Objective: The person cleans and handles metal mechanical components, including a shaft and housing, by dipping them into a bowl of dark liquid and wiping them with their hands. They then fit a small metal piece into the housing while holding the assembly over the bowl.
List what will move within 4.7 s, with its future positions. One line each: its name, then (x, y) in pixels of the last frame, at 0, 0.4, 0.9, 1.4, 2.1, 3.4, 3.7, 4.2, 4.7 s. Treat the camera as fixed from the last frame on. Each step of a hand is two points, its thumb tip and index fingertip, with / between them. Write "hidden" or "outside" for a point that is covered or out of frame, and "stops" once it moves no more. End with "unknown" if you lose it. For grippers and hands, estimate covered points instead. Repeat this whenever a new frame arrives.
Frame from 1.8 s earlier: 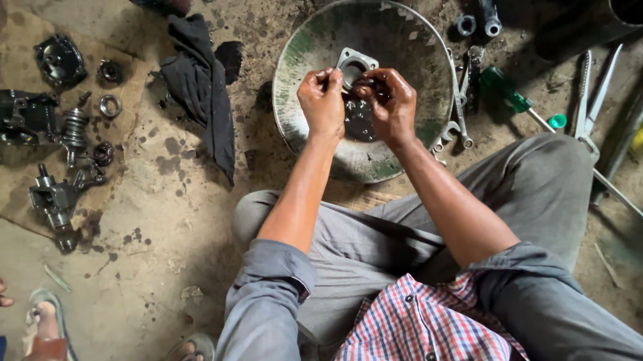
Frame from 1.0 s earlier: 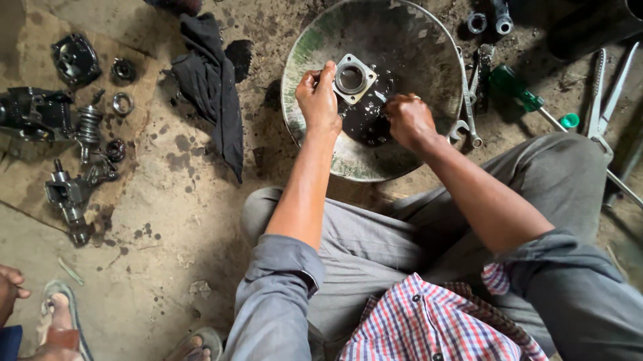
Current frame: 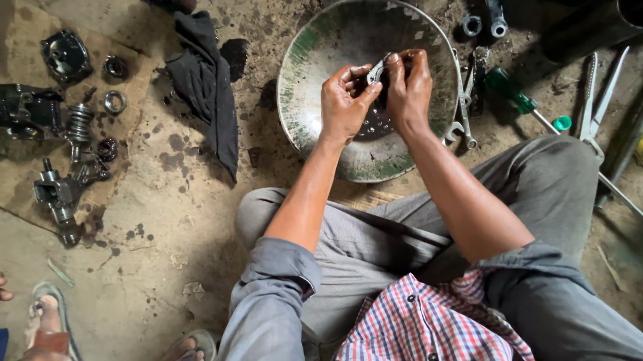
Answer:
square metal housing cover with four bolt holes: (374, 74) (367, 65) (365, 70) (362, 84) (345, 85) (358, 107) (356, 113) (352, 103) (351, 110)
left hand: (376, 84)/(371, 68) (360, 77)/(354, 60) (358, 78)/(356, 63) (354, 82)/(353, 69) (325, 58)/(345, 64) (349, 85)/(368, 85) (342, 85)/(361, 84) (342, 85)/(359, 86) (339, 90)/(358, 92)
right hand: (393, 56)/(400, 58) (384, 68)/(391, 61) (371, 87)/(371, 78) (391, 73)/(380, 66) (368, 97)/(362, 79) (373, 96)/(374, 88) (366, 107)/(371, 93) (368, 116)/(366, 101) (368, 118)/(364, 99)

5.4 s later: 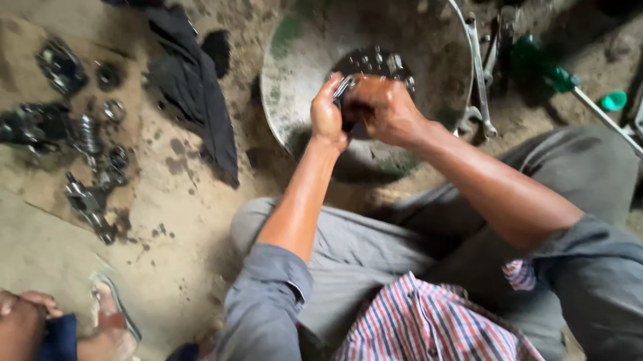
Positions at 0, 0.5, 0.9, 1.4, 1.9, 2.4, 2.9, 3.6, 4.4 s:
square metal housing cover with four bolt holes: (346, 97) (320, 82) (350, 96) (355, 108) (351, 94) (339, 87) (350, 93) (354, 88) (354, 86)
left hand: (331, 74)/(354, 79) (276, 53)/(332, 51) (328, 60)/(367, 74) (327, 64)/(374, 80) (319, 62)/(361, 75) (316, 60)/(343, 60) (326, 69)/(347, 67) (326, 69)/(359, 65) (345, 77)/(363, 79)
right hand: (361, 116)/(353, 109) (396, 113)/(388, 105) (360, 108)/(354, 92) (364, 103)/(356, 92) (358, 117)/(351, 103) (358, 110)/(355, 95) (358, 106)/(361, 94) (373, 75)/(375, 66) (368, 82)/(369, 85)

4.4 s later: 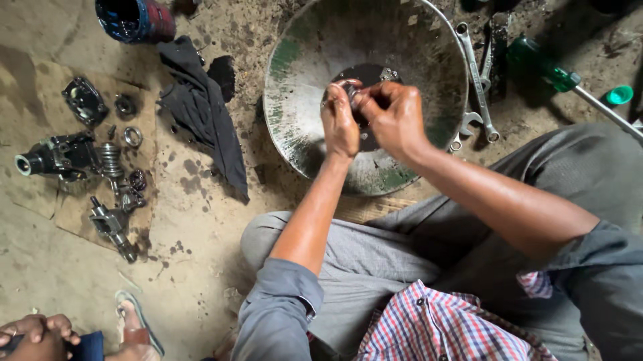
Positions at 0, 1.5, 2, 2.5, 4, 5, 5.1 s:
square metal housing cover with four bolt holes: (348, 98) (336, 100) (349, 102) (344, 101) (354, 105) (331, 107) (329, 107)
left hand: (337, 91)/(357, 90) (301, 84)/(343, 74) (339, 92)/(358, 83) (327, 91)/(349, 80) (349, 99)/(359, 87) (305, 83)/(333, 77) (305, 83)/(331, 79)
right hand: (360, 94)/(362, 96) (359, 105)/(360, 93) (361, 102)/(361, 95) (359, 114)/(356, 102) (361, 107)/(370, 97) (387, 107)/(379, 98) (380, 104)/(375, 94)

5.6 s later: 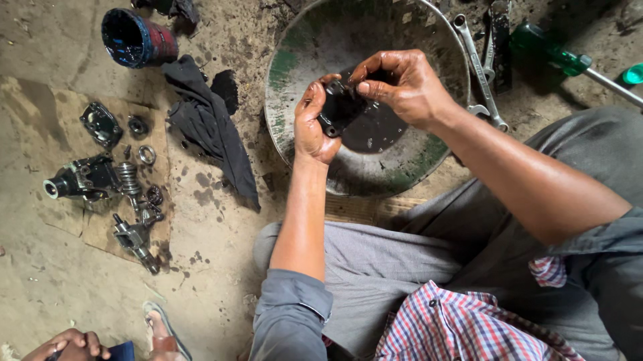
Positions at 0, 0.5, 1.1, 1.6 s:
left hand: (314, 84)/(332, 79) (338, 91)/(336, 81) (345, 95)/(339, 88) (349, 98)/(345, 89)
right hand: (359, 92)/(356, 81) (365, 101)/(357, 91) (365, 104)/(364, 86) (365, 103)/(372, 82)

